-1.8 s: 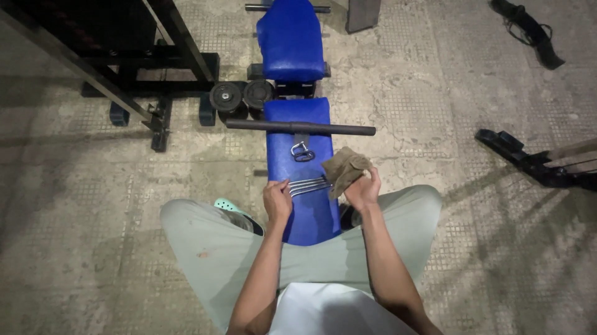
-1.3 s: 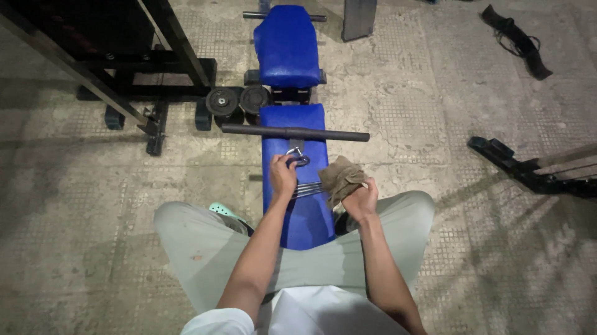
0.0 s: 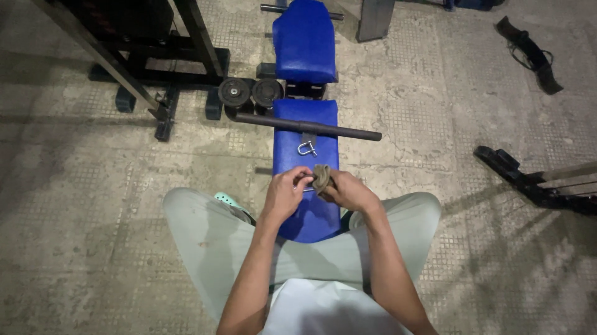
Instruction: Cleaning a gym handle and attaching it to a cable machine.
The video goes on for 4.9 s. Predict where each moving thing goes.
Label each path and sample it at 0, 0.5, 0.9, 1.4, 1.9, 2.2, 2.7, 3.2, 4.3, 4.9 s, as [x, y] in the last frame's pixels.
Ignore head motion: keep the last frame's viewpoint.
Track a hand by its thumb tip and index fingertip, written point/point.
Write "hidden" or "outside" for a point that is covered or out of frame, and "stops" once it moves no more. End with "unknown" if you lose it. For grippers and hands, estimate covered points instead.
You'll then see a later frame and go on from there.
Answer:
brown cleaning cloth: [323, 180] [327, 168] [323, 182] [321, 185] [318, 178] [321, 173] [313, 191] [320, 180] [314, 182] [333, 186]
dark carabiner clip: [311, 177] [310, 168] [308, 170] [303, 164] [309, 169] [310, 172] hidden hidden [303, 173] [305, 190]
left hand: [311, 177]/[309, 172] [305, 168]/[305, 164] [307, 168]/[303, 161] [302, 170]/[302, 162] [307, 174]/[307, 165] [307, 176]/[311, 166] [305, 197]/[310, 165] [310, 180]/[305, 151] [298, 176]/[297, 172] [299, 187]/[295, 184]
right hand: [321, 187]/[323, 183] [332, 165]/[330, 165] [322, 182]/[320, 177] [323, 183]/[319, 179] [316, 183]/[318, 171] [318, 177]/[315, 168] [321, 200]/[314, 185] [319, 178]/[314, 169] [310, 181]/[312, 175] [333, 176]/[332, 173]

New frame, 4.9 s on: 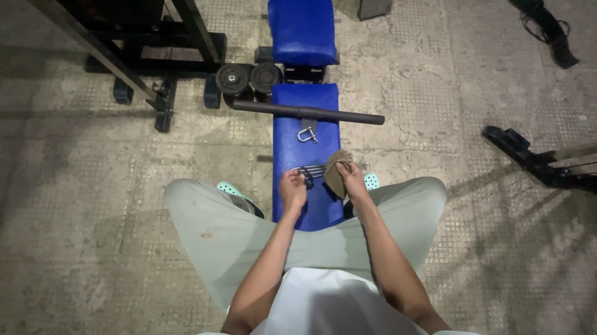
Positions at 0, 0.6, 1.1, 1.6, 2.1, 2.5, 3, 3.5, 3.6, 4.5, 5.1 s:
brown cleaning cloth: [337, 173] [327, 180] [324, 179] [329, 169] [326, 151] [325, 164] stops
silver D-shackle: [307, 135] [307, 135] [306, 132] [304, 137] [310, 146] [315, 152] [314, 153] [313, 153] [310, 150] [307, 164] [313, 155]
left hand: [302, 175]/[298, 172] [298, 173]/[293, 175] [301, 136]/[294, 132] [298, 141]/[295, 137] [314, 146]/[316, 139] [315, 152]/[311, 140] [315, 163]/[313, 158] [307, 157]/[312, 160] [310, 158]/[310, 156] [313, 160]/[306, 160] [313, 166]/[311, 156]
right hand: [336, 164]/[335, 161] [336, 172]/[329, 168] [333, 171]/[323, 168] [342, 165]/[333, 159] [331, 150]/[322, 148] [324, 163]/[324, 156] [324, 160]/[323, 157] [323, 163]/[317, 157] [322, 159]/[319, 154] [318, 172]/[319, 168] [321, 163]/[318, 165]

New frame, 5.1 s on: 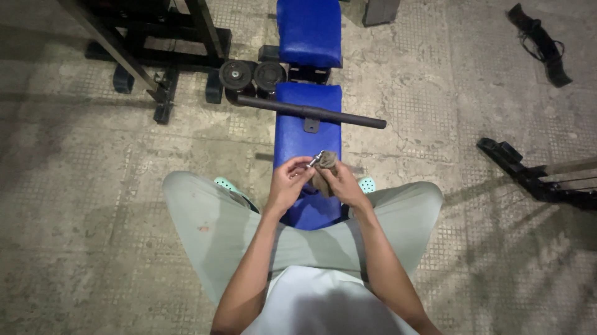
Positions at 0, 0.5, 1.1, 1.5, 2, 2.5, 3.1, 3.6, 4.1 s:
brown cleaning cloth: [325, 170] [318, 163] [345, 165] [353, 169] [352, 168] [349, 166] [346, 162] [371, 131] [332, 146]
silver D-shackle: [315, 160] [304, 172] [306, 184] [313, 183] [313, 178] stops
black straight bar handle: [312, 113] [312, 113] [312, 113] [312, 113] [312, 113] [310, 113] [300, 123] [320, 138] [313, 145]
left hand: [313, 170]/[312, 161] [308, 171]/[308, 160] [302, 179]/[302, 174] [305, 176]/[305, 171] [307, 125]/[294, 119] [299, 126]/[307, 107] [299, 136]/[297, 119] [325, 149]/[315, 137] [300, 152]/[311, 134]
right hand: [320, 168]/[317, 170] [316, 171]/[312, 158] [362, 158]/[350, 151] [378, 160]/[362, 151] [384, 158]/[357, 149] [381, 160]/[357, 149] [365, 162]/[352, 151] [385, 137]/[370, 126] [327, 163]/[339, 138]

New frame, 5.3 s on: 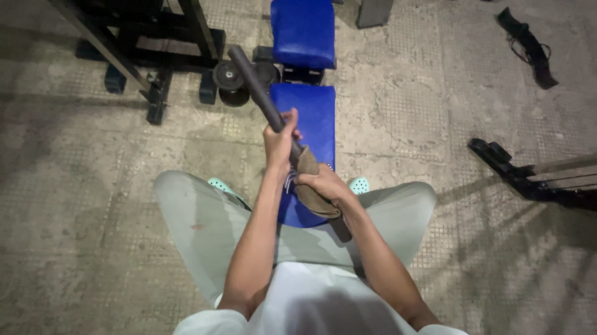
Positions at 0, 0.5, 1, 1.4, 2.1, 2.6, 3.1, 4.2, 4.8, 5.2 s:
brown cleaning cloth: [314, 186] [318, 186] [318, 191] [325, 191] [318, 201] [307, 179] [318, 206] [314, 177] [327, 218] [316, 191]
black straight bar handle: [292, 147] [293, 143] [292, 148] [296, 149] [292, 159] [275, 151] [289, 159] [291, 150] [283, 142] [281, 134]
left hand: [294, 110]/[292, 115] [290, 100]/[293, 120] [290, 110]/[294, 130] [295, 113]/[300, 133] [289, 122]/[293, 140] [263, 116]/[272, 134] [275, 119]/[289, 127] [311, 145]/[315, 141] [299, 144]/[296, 162] [306, 133]/[301, 150]
right hand: [299, 179]/[299, 180] [301, 179]/[296, 179] [300, 186]/[297, 174] [306, 186]/[298, 173] [302, 198]/[296, 188] [302, 191]/[313, 175] [300, 198]/[293, 186] [307, 193]/[321, 177] [310, 214]/[303, 195] [308, 204]/[325, 186]

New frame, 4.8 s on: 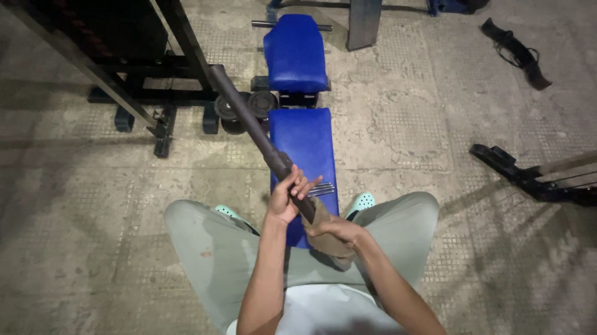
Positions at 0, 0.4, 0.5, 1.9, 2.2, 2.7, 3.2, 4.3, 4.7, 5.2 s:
brown cleaning cloth: [329, 234] [317, 209] [322, 219] [319, 196] [341, 207] [346, 234] [347, 178] [338, 174] [341, 175] [350, 167]
black straight bar handle: [280, 165] [278, 157] [273, 156] [281, 161] [271, 158] [283, 157] [301, 164] [331, 153] [333, 160] [336, 163]
left hand: [295, 165]/[294, 182] [301, 154]/[298, 170] [296, 154]/[292, 168] [308, 162]/[309, 171] [289, 151]/[291, 166] [303, 163]/[296, 173] [322, 178]/[314, 187] [319, 168]/[317, 170] [328, 176]/[318, 171] [331, 178]/[318, 168]
right hand: [312, 232]/[305, 213] [310, 222]/[325, 203] [315, 223]/[319, 206] [307, 206]/[305, 195] [323, 221]/[330, 205] [357, 209]/[345, 205] [381, 166]/[347, 158] [330, 179]/[323, 170] [345, 166]/[329, 157] [335, 164]/[332, 161]

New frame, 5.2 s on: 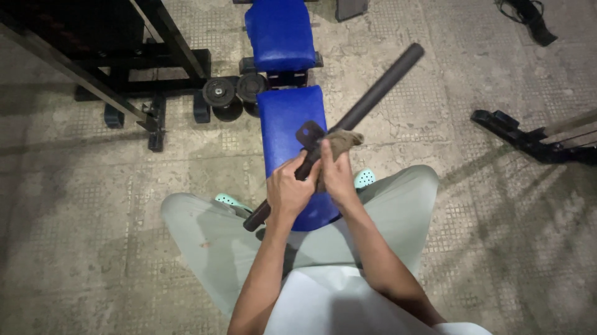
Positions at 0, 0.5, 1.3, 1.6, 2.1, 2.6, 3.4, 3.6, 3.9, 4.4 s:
brown cleaning cloth: [340, 147] [355, 140] [369, 144] [349, 161] [329, 184] [314, 179] [316, 199] [311, 192] [304, 180] [320, 207]
black straight bar handle: [324, 145] [326, 154] [331, 146] [315, 163] [281, 160] [281, 156] [289, 179] [287, 174] [285, 168] [292, 176]
left hand: [319, 161]/[305, 151] [317, 170]/[307, 164] [321, 179]/[317, 180] [292, 154]/[324, 149] [265, 144]/[283, 139] [278, 138]/[287, 138] [291, 161]/[304, 160] [290, 156]/[291, 157] [291, 152]/[289, 159] [293, 156]/[294, 151]
right hand: [323, 146]/[321, 143] [368, 116]/[350, 117] [381, 116]/[379, 121] [364, 141]/[364, 142] [343, 159]/[327, 158] [303, 188]/[305, 146] [309, 199]/[295, 204] [294, 197]/[291, 193] [294, 190]/[301, 179] [312, 210]/[301, 212]

